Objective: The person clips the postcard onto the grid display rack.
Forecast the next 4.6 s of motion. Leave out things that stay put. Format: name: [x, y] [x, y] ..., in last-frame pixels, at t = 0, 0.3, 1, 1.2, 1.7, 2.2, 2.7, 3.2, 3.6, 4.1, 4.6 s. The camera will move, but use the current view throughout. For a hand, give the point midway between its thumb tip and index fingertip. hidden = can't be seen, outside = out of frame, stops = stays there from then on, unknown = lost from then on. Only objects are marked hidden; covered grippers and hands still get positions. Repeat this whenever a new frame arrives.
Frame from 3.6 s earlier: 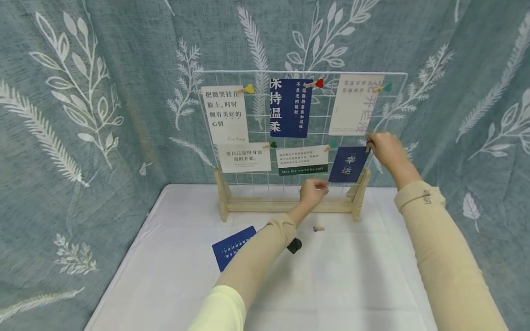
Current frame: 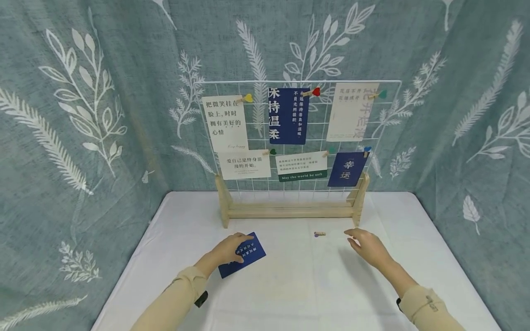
blue postcard with two lines of small text: [241, 255] [238, 253] [238, 253] [235, 254] [234, 258] [231, 258] [227, 250] [224, 250] [220, 253] [228, 262] [238, 268]
left hand: [239, 249] [240, 250] [245, 254] [244, 257] [240, 258] [238, 255] [233, 242] [231, 238] [226, 238] [231, 241] [237, 244]
right hand: [334, 235] [331, 243] [326, 249] [321, 250] [319, 250] [319, 244] [316, 238] stops

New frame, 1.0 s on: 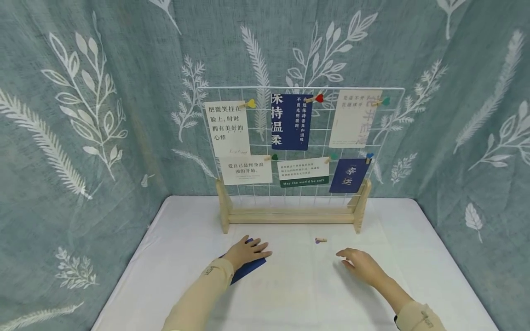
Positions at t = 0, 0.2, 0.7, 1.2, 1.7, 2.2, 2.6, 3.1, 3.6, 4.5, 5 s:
blue postcard with two lines of small text: [244, 263] [241, 264] [240, 267] [237, 267] [233, 260] [231, 260] [228, 263] [237, 273] [248, 279] [269, 264] [264, 261]
left hand: [245, 260] [244, 262] [241, 263] [238, 260] [233, 247] [231, 243] [226, 244] [232, 247] [238, 249] [248, 244] [247, 240]
right hand: [327, 255] [322, 256] [320, 256] [320, 250] [317, 244] [316, 242] [315, 241] [317, 240] [314, 242] [310, 239] [308, 243]

